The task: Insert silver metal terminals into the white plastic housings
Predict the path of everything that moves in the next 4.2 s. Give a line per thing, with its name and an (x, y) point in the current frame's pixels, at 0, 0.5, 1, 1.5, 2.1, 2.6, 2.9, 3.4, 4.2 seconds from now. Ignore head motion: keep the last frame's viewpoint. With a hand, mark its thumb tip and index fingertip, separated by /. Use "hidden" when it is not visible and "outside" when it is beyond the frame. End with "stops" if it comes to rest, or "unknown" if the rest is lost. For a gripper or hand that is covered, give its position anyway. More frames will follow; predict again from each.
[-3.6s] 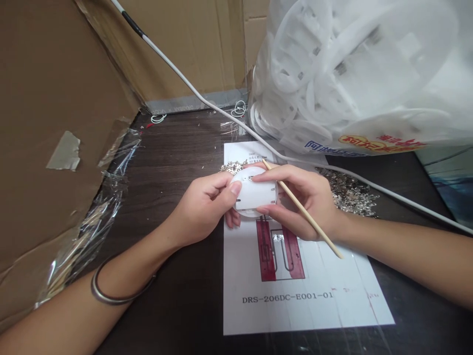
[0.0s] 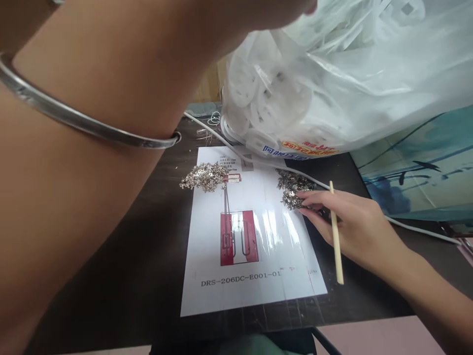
wooden stick: (336, 233) (281, 220) (245, 209) (259, 216) (260, 209) (261, 211) (261, 212) (251, 217) (264, 207)
round white plastic housing: hidden (170, 91) (194, 180) (200, 187) (214, 196) (215, 199) (215, 200) (210, 204) (213, 220)
small silver metal terminal: hidden hidden hidden (228, 178) (224, 176) (223, 179) (222, 180) (216, 184) (216, 200)
right hand: (308, 211)/(303, 208) (252, 203)/(248, 200) (228, 188)/(224, 193) (231, 175)/(231, 178) (223, 175)/(227, 180) (221, 179)/(225, 183) (220, 181)/(225, 185) (218, 188)/(225, 193) (216, 201)/(227, 198)

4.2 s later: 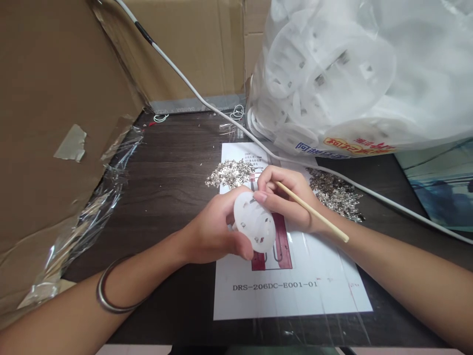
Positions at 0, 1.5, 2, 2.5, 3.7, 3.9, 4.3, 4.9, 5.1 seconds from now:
wooden stick: (310, 210) (319, 208) (320, 199) (449, 188) (331, 159) (301, 152) (296, 153) (296, 163) (296, 160)
round white plastic housing: (254, 222) hidden (245, 227) (237, 220) (245, 208) (239, 206) (237, 200) (235, 190) (235, 190)
small silver metal terminal: (252, 199) (253, 211) (252, 206) (250, 206) hidden hidden hidden hidden hidden
small silver metal terminal: hidden hidden hidden hidden (268, 180) (255, 168) (253, 172) (248, 178) (250, 175)
right hand: (252, 200)/(264, 198) (252, 217)/(273, 216) (263, 176)/(273, 187) (330, 149)/(328, 196) (276, 177)/(281, 174) (256, 169)/(252, 159) (254, 173)/(262, 170) (251, 181)/(248, 172) (251, 179)/(248, 172)

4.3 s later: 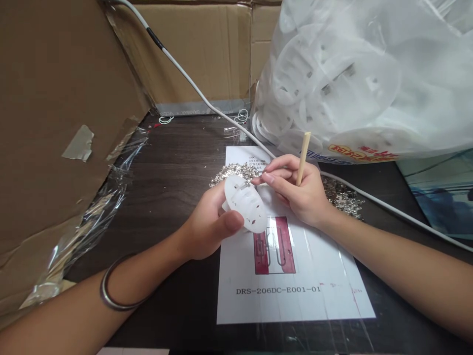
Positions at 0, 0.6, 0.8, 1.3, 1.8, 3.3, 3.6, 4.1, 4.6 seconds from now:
wooden stick: (303, 160) (302, 169) (302, 166) (297, 169) (303, 173) (292, 180) (291, 196) (291, 216) (308, 173)
round white plastic housing: (245, 204) (244, 194) (244, 194) (243, 195) (242, 198) (245, 205) (235, 199) (228, 193) (244, 205)
small silver metal terminal: (259, 177) (254, 182) (256, 179) (257, 179) (256, 188) (253, 198) (245, 192) (240, 192) (248, 196)
left hand: (246, 217)/(252, 201) (242, 203)/(253, 199) (241, 204)/(252, 201) (235, 199)/(251, 209) (223, 200)/(250, 198) (227, 204)/(259, 207) (202, 183)/(264, 206) (195, 183)/(244, 216) (229, 213)/(266, 198)
right hand: (261, 178)/(268, 175) (257, 185)/(255, 177) (258, 184)/(254, 177) (258, 184)/(257, 170) (256, 191)/(254, 182) (251, 208)/(249, 200) (258, 203)/(242, 195) (271, 204)/(241, 195) (275, 165)/(269, 185)

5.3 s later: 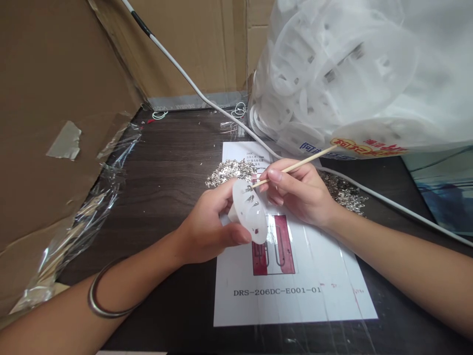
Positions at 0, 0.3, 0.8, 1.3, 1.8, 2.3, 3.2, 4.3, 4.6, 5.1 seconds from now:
wooden stick: (294, 166) (295, 167) (297, 167) (296, 168) (300, 180) (301, 171) (301, 169) (308, 172) (295, 166) (299, 171)
round white plastic housing: (249, 211) (249, 212) (243, 202) (244, 202) (245, 207) (240, 202) (240, 202) (242, 211) stops
left hand: (252, 237)/(266, 197) (249, 233)/(270, 200) (217, 196)/(246, 227) (219, 194)/(254, 226) (240, 197)/(257, 218) (230, 193)/(245, 224) (225, 190)/(237, 227) (239, 206)/(270, 209) (238, 202)/(267, 212) (236, 198)/(269, 212)
right hand: (267, 176)/(263, 181) (263, 179)/(261, 184) (265, 177)/(262, 183) (260, 179)/(259, 185) (255, 195)/(254, 199) (265, 179)/(261, 184) (263, 178)/(263, 184) (257, 188)/(257, 194) (258, 182)/(259, 188) (262, 183)/(263, 187)

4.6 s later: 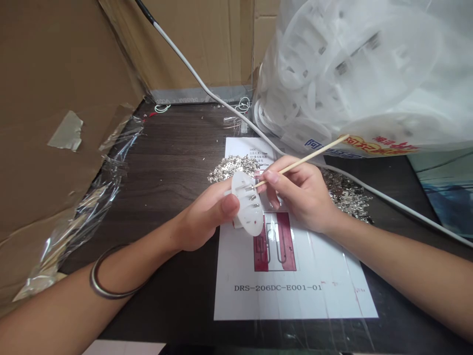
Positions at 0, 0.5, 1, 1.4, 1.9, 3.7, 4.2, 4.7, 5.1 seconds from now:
wooden stick: (302, 162) (305, 166) (304, 168) (302, 168) (310, 172) (308, 169) (303, 168) (304, 167) (307, 168)
left hand: (244, 195)/(271, 208) (243, 191)/(273, 208) (241, 190)/(272, 207) (240, 189)/(258, 223) (240, 190)/(256, 223) unknown
right hand: (263, 177)/(264, 183) (267, 178)/(268, 182) (262, 182)/(266, 185) (260, 184)/(263, 187) (258, 186)/(263, 190) (255, 187)/(262, 195) (259, 182)/(266, 187) (256, 182)/(265, 190) (255, 183)/(261, 192)

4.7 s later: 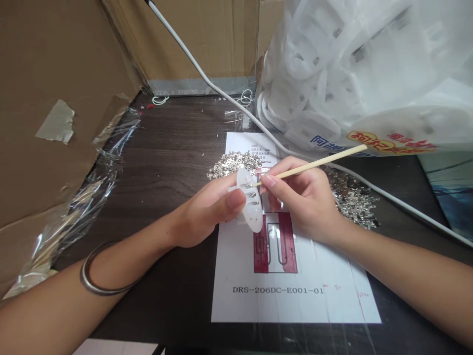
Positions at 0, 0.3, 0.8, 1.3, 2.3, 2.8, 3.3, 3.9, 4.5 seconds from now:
wooden stick: (310, 166) (313, 167) (313, 165) (313, 166) (316, 166) (329, 166) (320, 168) stops
round white plastic housing: (249, 200) (250, 200) (250, 202) (251, 203) (252, 206) (255, 211) stops
right hand: (258, 181)/(267, 189) (256, 182)/(263, 192) (256, 187)/(263, 193) (260, 182)/(267, 189) (258, 186)/(266, 192) (263, 185)/(271, 189) (259, 187)/(267, 191) (253, 191)/(264, 194) (256, 189)/(266, 194)

